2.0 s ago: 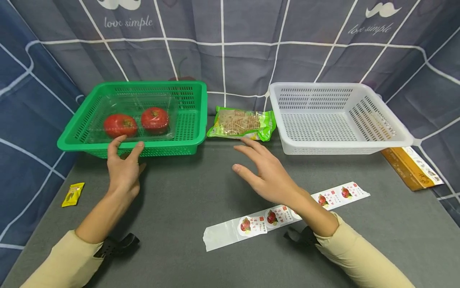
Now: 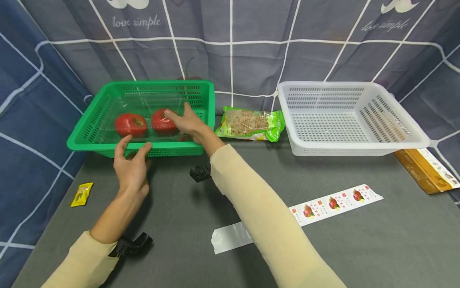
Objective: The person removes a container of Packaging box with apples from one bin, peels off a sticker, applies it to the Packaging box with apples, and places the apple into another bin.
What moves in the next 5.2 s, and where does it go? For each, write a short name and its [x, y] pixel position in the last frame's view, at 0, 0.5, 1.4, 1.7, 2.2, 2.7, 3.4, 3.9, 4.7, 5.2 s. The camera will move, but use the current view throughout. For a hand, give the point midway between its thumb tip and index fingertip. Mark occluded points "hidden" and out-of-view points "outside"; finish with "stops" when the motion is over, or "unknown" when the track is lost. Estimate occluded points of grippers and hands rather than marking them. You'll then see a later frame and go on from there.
clear plastic box with two apples: [145, 118] [145, 118] [148, 115] [149, 111] [167, 106] [169, 107] [200, 128] [236, 145] [257, 168] [256, 175]
left hand: [137, 138] [136, 138] [135, 139] [135, 139] [135, 139] [127, 139] stops
right hand: [171, 105] [170, 108] [174, 100] [177, 95] [196, 91] [207, 94] [248, 118] [287, 138] [305, 162] [302, 168]

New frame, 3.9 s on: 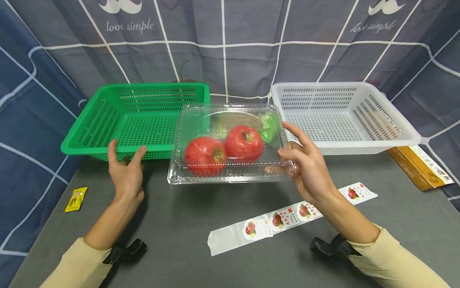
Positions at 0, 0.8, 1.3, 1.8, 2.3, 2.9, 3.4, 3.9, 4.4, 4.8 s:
clear plastic box with two apples: [230, 145] [252, 167] [250, 175] [252, 183] [249, 176] [250, 173] [250, 171] stops
left hand: [122, 141] [121, 141] [121, 141] [122, 141] [122, 141] [121, 141] [121, 142] [119, 142] [128, 155] [189, 197]
right hand: [281, 137] [299, 160] [296, 167] [297, 173] [290, 169] [288, 168] [289, 166] [301, 167] [276, 215] [253, 234]

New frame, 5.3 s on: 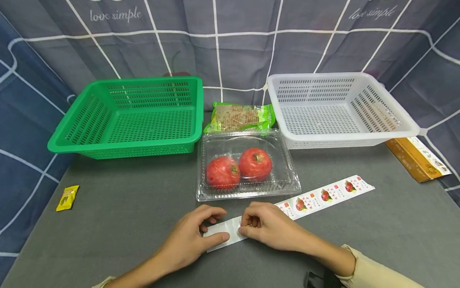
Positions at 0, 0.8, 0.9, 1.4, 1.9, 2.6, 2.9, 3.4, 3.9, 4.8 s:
apple label sticker: [250, 229] [250, 229] [250, 229] [250, 229] [250, 229] [247, 227] [249, 227] [251, 227] [250, 228] [263, 228]
right hand: [240, 234] [239, 233] [239, 233] [239, 233] [239, 234] [241, 232] [242, 234] [247, 235] [240, 236] [266, 232]

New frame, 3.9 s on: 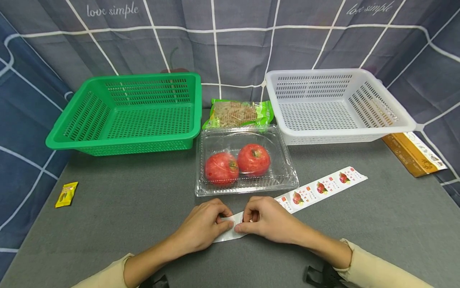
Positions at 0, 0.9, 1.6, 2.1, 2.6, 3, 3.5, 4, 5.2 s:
apple label sticker: [248, 222] [260, 221] [274, 216] [277, 191] [275, 179] [260, 167] [248, 160] [243, 157] [242, 154]
left hand: [231, 225] [232, 224] [232, 223] [232, 224] [217, 206] [206, 170] stops
right hand: [239, 231] [264, 226] [284, 218] [280, 196] [281, 177] [266, 169] [255, 156] [246, 152] [244, 145]

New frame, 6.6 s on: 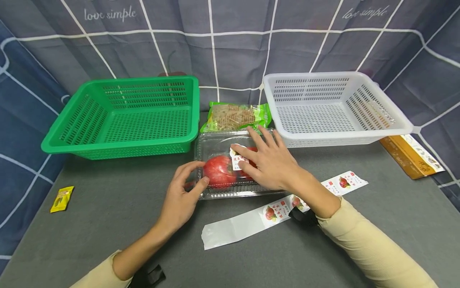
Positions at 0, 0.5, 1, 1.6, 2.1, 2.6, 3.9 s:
right hand: [234, 154] [238, 153] [245, 157] [244, 157] [242, 162] [235, 152] [246, 160]

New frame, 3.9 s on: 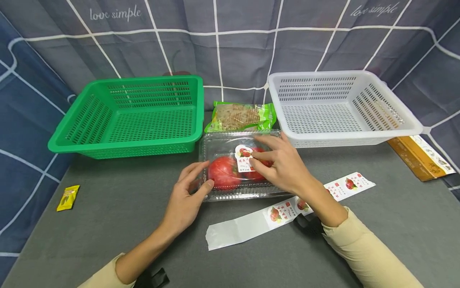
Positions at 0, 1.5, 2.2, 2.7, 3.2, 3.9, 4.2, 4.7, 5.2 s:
clear plastic box with two apples: [248, 166] [248, 167] [248, 166] [248, 167] [244, 174] [252, 176] [268, 152] [306, 104] [331, 92]
apple label sticker: [244, 158] [245, 158] [245, 158] [244, 158] [243, 166] [245, 168] [258, 144] [300, 93] [331, 81]
left hand: [209, 172] [209, 173] [208, 173] [202, 163] [198, 175] [195, 179] [205, 158] [250, 108] [293, 90]
right hand: [251, 160] [255, 158] [360, 124] [357, 125] stops

